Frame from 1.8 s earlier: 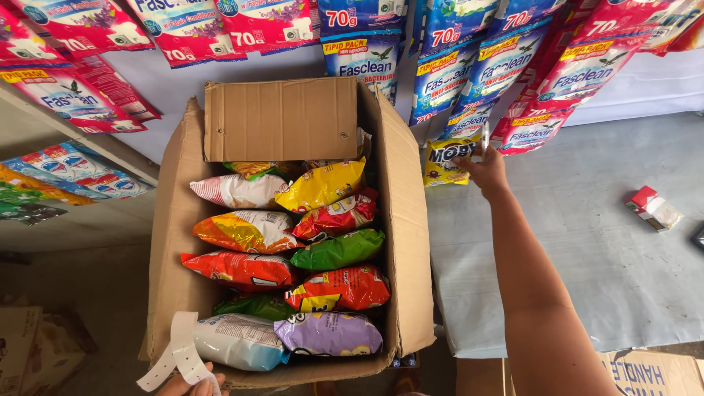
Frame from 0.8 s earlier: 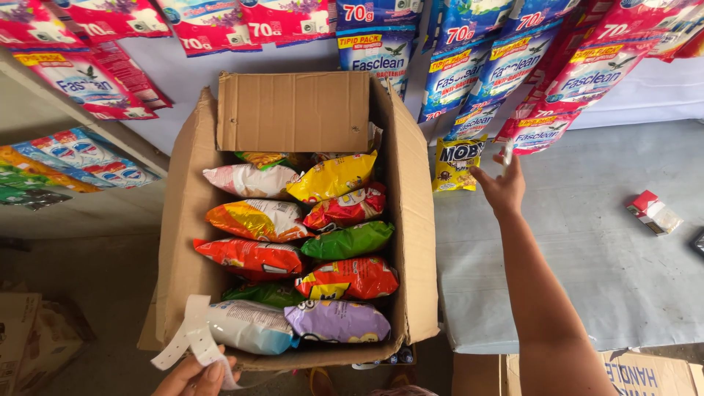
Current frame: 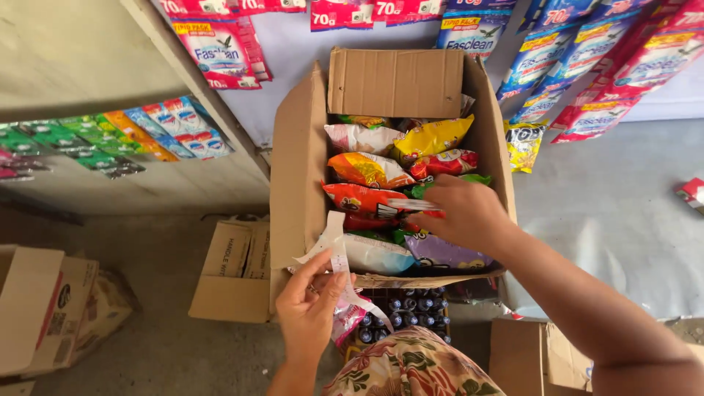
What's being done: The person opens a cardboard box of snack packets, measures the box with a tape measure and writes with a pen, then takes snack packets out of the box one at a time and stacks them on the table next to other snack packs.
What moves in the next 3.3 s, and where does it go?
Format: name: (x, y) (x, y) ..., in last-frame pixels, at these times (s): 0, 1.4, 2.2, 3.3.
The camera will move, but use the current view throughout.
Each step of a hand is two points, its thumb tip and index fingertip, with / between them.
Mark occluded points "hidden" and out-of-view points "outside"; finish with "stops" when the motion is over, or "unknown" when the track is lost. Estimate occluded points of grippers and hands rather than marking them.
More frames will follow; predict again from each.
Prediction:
white label strip: (336, 247) (372, 216) (401, 242) (393, 249)
white pen: (412, 205) (417, 295) (436, 159) hidden
red Moby snack packet: (368, 202) (446, 160) (441, 160) (448, 163)
left hand: (341, 279)/(328, 251) (400, 275)/(384, 234) (399, 276)/(389, 238) (394, 274)/(380, 240)
right hand: (418, 217)/(435, 206) (414, 268)/(403, 256) (459, 153)/(447, 148) (436, 180)/(476, 113)

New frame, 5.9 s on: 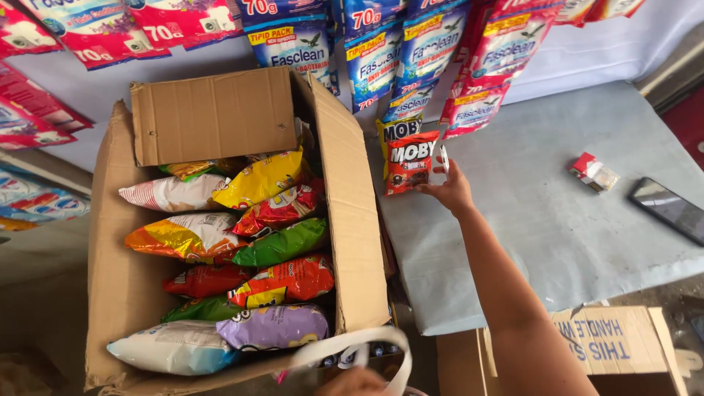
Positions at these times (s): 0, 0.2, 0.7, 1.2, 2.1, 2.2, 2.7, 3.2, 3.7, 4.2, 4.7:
white label strip: (368, 339) (414, 319) (437, 286) (432, 243) (432, 235) (430, 231) (432, 229) (431, 232) (434, 300) (417, 349) (439, 314)
white pen: (443, 161) (464, 157) (413, 134) (396, 132) (407, 162) (410, 156) (415, 153) (431, 147) (420, 151) (481, 172) (535, 190)
red Moby snack packet: (411, 162) (417, 157) (417, 157) (427, 162) (413, 164) (412, 162) (414, 163) (421, 159) (423, 164) stops
yellow Cheez-It snack packet: (262, 179) (262, 179) (262, 179) (262, 179) (262, 179) (262, 179) (262, 179) (262, 179) (262, 179) (280, 180) (468, 176)
left hand: (393, 389)/(393, 389) (430, 352)/(431, 348) (428, 234)/(426, 227) (406, 193)/(410, 192) (402, 189)/(410, 189) (401, 187)/(408, 185) (407, 189)/(416, 192) (413, 196)/(420, 197) (442, 305)/(445, 297) (422, 355)/(432, 345) (446, 316)/(447, 305)
right hand: (418, 187)/(439, 156) (444, 172)/(451, 163) (422, 142)/(417, 133) (412, 139)/(407, 132) (418, 165)/(408, 146) (417, 166)/(410, 137) (424, 158)/(416, 138) (427, 152)/(427, 129) (393, 159)/(388, 144) (322, 160)/(307, 156) (495, 206)/(489, 203)

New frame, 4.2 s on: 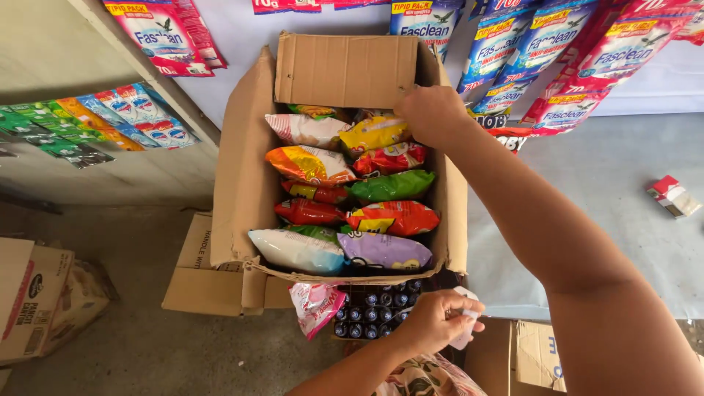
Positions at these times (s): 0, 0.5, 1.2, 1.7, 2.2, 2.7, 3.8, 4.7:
white label strip: (466, 314) (488, 293) (493, 261) (481, 263) (487, 272) (494, 274) (493, 235) (479, 280)
white pen: (578, 164) (625, 196) (535, 255) (511, 278) (510, 253) (552, 227) (536, 174) (360, 165)
yellow Cheez-It snack packet: (376, 133) (556, 169) (525, 235) (524, 233) (515, 234) (521, 238) (500, 185) (521, 172)
red-orange Okeji snack packet: (388, 158) (388, 158) (388, 158) (388, 158) (388, 158) (388, 158) (388, 158) (369, 169)
left hand: (471, 319)/(482, 313) (495, 297)/(498, 287) (497, 259)/(471, 226) (494, 278)/(488, 238) (498, 284)/(502, 251) (496, 286)/(490, 247) (496, 241)/(493, 203) (484, 294)/(484, 289)
right hand: (422, 122)/(408, 116) (577, 202)/(571, 199) (526, 254)/(525, 245) (519, 270)/(511, 265) (525, 243)/(519, 235) (533, 241)/(546, 226) (506, 199)/(512, 177) (383, 174)/(378, 155)

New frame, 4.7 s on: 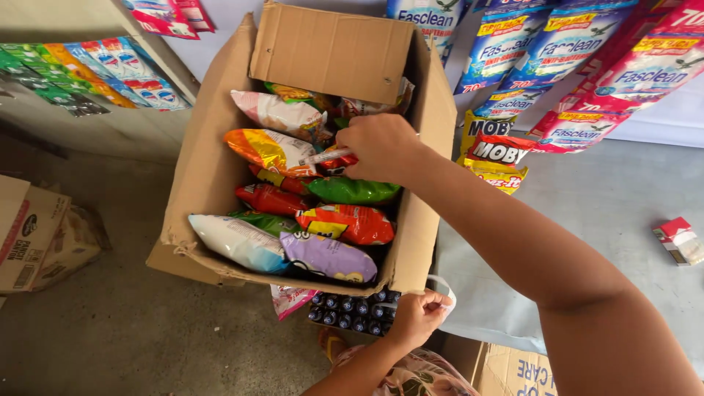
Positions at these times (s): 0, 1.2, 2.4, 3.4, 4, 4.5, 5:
white label strip: (445, 293) (465, 255) (452, 278) (470, 257) stops
white pen: (328, 156) (524, 261) (502, 278) (579, 157) (573, 161) (557, 145) (569, 155)
red-orange Okeji snack packet: (336, 162) (498, 267) (500, 263) (536, 162) (533, 159) (524, 144) (531, 152)
left hand: (447, 308)/(448, 303) (466, 269)/(461, 244) (466, 305)/(482, 284) (466, 263)/(460, 219) stops
right hand: (351, 169)/(349, 147) (505, 262)/(513, 252) (511, 279)/(511, 267) (536, 176)/(543, 164) (529, 178)/(541, 162) (522, 160)/(529, 152) (527, 172)/(535, 160)

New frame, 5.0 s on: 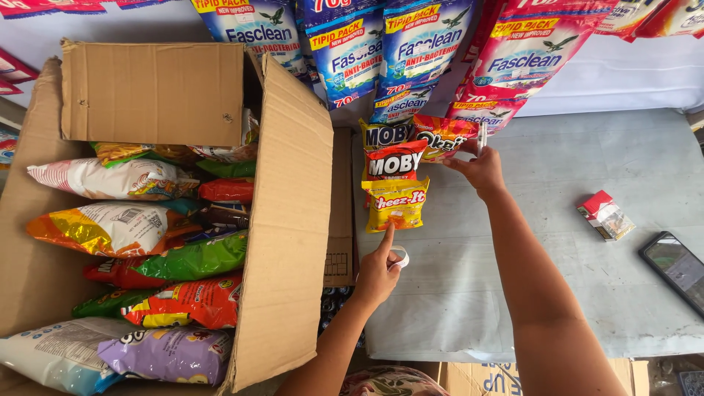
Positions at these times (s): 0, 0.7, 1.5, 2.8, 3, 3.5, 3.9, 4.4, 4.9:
white label strip: (401, 259) (365, 284) (342, 343) (351, 298) (365, 318) (396, 316) (398, 322) (383, 272) (381, 260)
white pen: (482, 136) (501, 191) (217, 180) (396, 329) (426, 305) (402, 298) (452, 260) (534, 192) (471, 153)
red-orange Okeji snack packet: (444, 140) (428, 134) stops
green Oishi snack packet: (192, 257) (192, 257) (186, 220) (408, 281) (408, 281) (405, 270) (416, 276) (483, 193) (436, 167)
left hand: (398, 266)/(388, 222) (376, 307)/(379, 286) (345, 354)/(348, 335) (384, 327)/(379, 289) (386, 342)/(390, 305) (391, 325)/(405, 296) (393, 329)/(405, 290) (383, 282)/(381, 237) (384, 268)/(378, 219)
right hand: (445, 161)/(452, 146) (457, 188)/(463, 182) (244, 212)/(222, 186) (396, 327)/(392, 317) (417, 307)/(420, 300) (425, 291)/(407, 271) (422, 276)/(434, 273) (482, 207)/(488, 203) (435, 176)/(441, 170)

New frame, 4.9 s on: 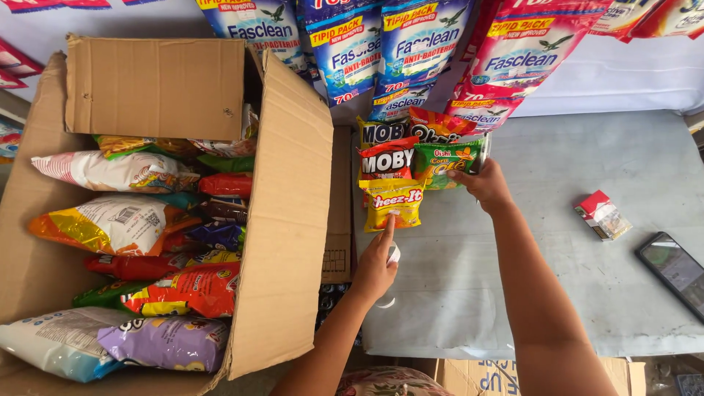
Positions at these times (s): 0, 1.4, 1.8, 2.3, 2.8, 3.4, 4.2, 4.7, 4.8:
white label strip: (393, 255) (347, 333) (350, 340) (362, 311) (380, 292) (370, 270) (407, 310) (417, 312) (418, 314)
white pen: (484, 151) (206, 284) (223, 160) (479, 269) (415, 289) (412, 302) (450, 258) (415, 292) (431, 273)
red and yellow Ri-Chee snack packet: (183, 293) (183, 286) (194, 257) (425, 264) (422, 277) stops
left hand: (395, 263)/(390, 214) (350, 343)/(352, 329) (353, 343)/(356, 324) (369, 317)/(369, 298) (388, 284)/(378, 257) (398, 301)/(396, 267) (410, 325)/(407, 284) (417, 324)/(420, 301) (415, 326)/(416, 287)
right hand: (447, 173)/(453, 167) (235, 290)/(217, 251) (241, 220)/(231, 201) (453, 277)/(451, 272) (432, 292)/(430, 262) (418, 301)/(409, 285) (442, 263)/(448, 263) (433, 294)/(422, 274) (442, 284)/(441, 271)

